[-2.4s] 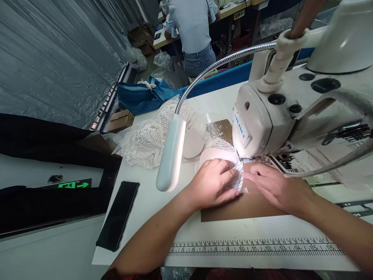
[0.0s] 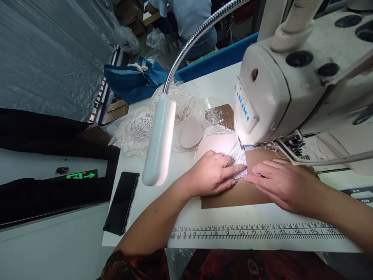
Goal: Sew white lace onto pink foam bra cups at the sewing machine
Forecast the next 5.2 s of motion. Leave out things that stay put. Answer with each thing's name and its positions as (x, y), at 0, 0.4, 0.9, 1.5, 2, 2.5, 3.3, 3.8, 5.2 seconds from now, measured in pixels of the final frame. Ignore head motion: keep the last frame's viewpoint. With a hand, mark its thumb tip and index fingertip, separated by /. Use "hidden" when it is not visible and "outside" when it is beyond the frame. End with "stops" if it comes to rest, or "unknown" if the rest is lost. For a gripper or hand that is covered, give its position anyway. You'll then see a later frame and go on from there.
pink foam bra cup with white lace: (221, 149) (222, 149) (222, 150) (221, 148) (217, 139) (214, 138) (221, 155) (217, 156) (214, 144)
left hand: (237, 181)/(244, 167) (239, 184)/(244, 171) (239, 189)/(245, 177) (241, 169)/(242, 156) (237, 164)/(243, 156) (236, 158)/(238, 147) (238, 172)/(237, 176) (243, 176)/(238, 178) (232, 165)/(239, 156)
right hand: (261, 183)/(248, 182) (263, 180)/(248, 179) (261, 178)/(248, 178) (264, 177)/(249, 177) (265, 164)/(246, 157) (265, 163)/(246, 155) (263, 163)/(248, 155) (249, 167)/(245, 168) (265, 167)/(246, 158)

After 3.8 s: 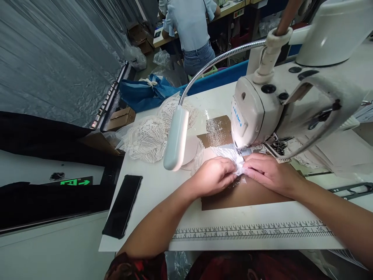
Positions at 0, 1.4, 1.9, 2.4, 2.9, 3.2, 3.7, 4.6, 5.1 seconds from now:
pink foam bra cup with white lace: (217, 159) (214, 150) (210, 146) (211, 147) (232, 189) (232, 194) (237, 201) (240, 211) (248, 211)
black thread snips: hidden hidden hidden (337, 205) (338, 199) (297, 190) (253, 180) (246, 182) (252, 177)
left hand: (240, 177)/(235, 180) (230, 168)/(237, 161) (225, 161)/(232, 152) (220, 159)/(224, 157) (231, 189)/(229, 161) (232, 180)/(230, 168) (240, 185)/(241, 183) (249, 195)/(233, 196) (224, 192)/(232, 174)
right hand: (245, 169)/(242, 172) (259, 170)/(243, 162) (255, 167)/(239, 159) unknown

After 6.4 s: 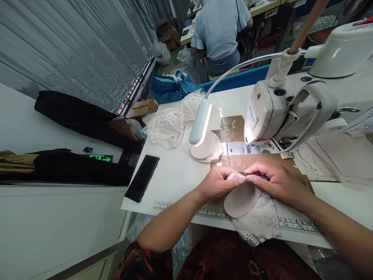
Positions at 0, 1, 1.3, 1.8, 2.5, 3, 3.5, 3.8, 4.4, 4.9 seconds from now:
pink foam bra cup with white lace: (249, 205) (271, 204) stops
pink foam bra cup with white lace: (206, 147) (220, 180) (223, 186) (227, 188) (229, 187) (228, 187) (229, 189) (229, 191) (226, 185) (227, 186)
black thread snips: (255, 176) (242, 165) (244, 165) (249, 159) (252, 165) (251, 164) (246, 163) (245, 165) (246, 170) (247, 163)
left hand: (248, 181)/(246, 185) (223, 160)/(222, 159) (241, 175)/(237, 162) (242, 171)/(245, 169) (243, 172)/(243, 170) (240, 169)/(239, 170) (242, 173)/(238, 177) (243, 177)/(236, 179) (223, 174)/(221, 172) (237, 172)/(235, 169)
right hand: (248, 175)/(245, 177) (233, 167)/(233, 169) (237, 168)/(236, 174) (252, 162)/(244, 161) (245, 170)/(240, 167) (248, 168)/(244, 167) (242, 167)/(239, 170) (240, 169)/(238, 171) (240, 171)/(247, 181) (239, 167)/(238, 170)

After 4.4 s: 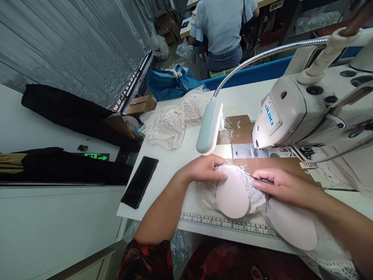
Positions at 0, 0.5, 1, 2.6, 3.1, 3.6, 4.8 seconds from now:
pink foam bra cup with white lace: (294, 226) (294, 226) (294, 226) hidden (180, 112) (193, 107) (193, 107)
pink foam bra cup with white lace: (234, 194) (236, 196) (235, 193) (229, 206) (163, 131) (165, 126) (165, 126)
black thread snips: (259, 180) (260, 172) (260, 173) hidden hidden (244, 181) (339, 211)
left hand: (229, 180)/(227, 177) (247, 179)/(243, 175) (247, 175)/(247, 172) (218, 200)/(211, 196) (135, 124)/(140, 116) (210, 166)/(212, 151) outside
right hand: (249, 178)/(256, 188) (248, 173)/(246, 176) (252, 174)/(246, 169) unknown

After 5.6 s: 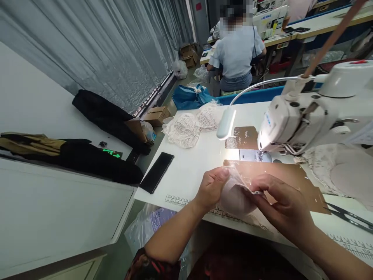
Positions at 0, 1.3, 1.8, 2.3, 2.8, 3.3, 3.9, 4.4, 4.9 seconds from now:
pink foam bra cup with white lace: (240, 196) (270, 195) (254, 221) (258, 210) (258, 192) (256, 188) (238, 201) (238, 202) (250, 197)
left hand: (227, 169)/(230, 183) (228, 206)/(233, 173) (238, 241)/(253, 234) (246, 222)/(249, 218) (231, 186)/(238, 180) (244, 230)/(234, 228) (247, 217)/(243, 201) (247, 197)/(243, 199) (260, 200)/(253, 199)
right hand: (254, 188)/(253, 193) (263, 228)/(257, 230) (265, 216)/(269, 220) (262, 210)/(255, 186) (266, 190)/(262, 195) (267, 186)/(268, 192) (246, 196)/(250, 205) (248, 193)/(249, 197) (258, 190)/(263, 204)

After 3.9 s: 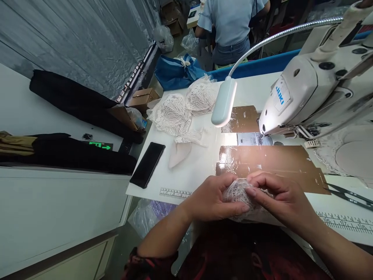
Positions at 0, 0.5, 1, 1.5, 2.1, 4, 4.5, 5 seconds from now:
pink foam bra cup with white lace: (240, 198) (240, 199) (255, 193) (215, 139) (247, 148) (224, 159) (226, 162) (199, 144)
pink foam bra cup with white lace: (183, 150) (183, 150) (183, 150) (183, 150) (183, 150) (180, 150) (247, 208) (256, 210)
left hand: (251, 213)/(244, 193) (250, 191)/(244, 191) (266, 195)/(256, 192) (225, 139)/(218, 149) (261, 156)/(258, 159) (167, 167)/(173, 165) (234, 164)/(233, 156) (227, 188)/(230, 157)
right hand: (248, 189)/(252, 197) (250, 185)/(251, 188) (263, 183)/(267, 195) (290, 170)/(278, 168) (275, 160)/(259, 158) unknown

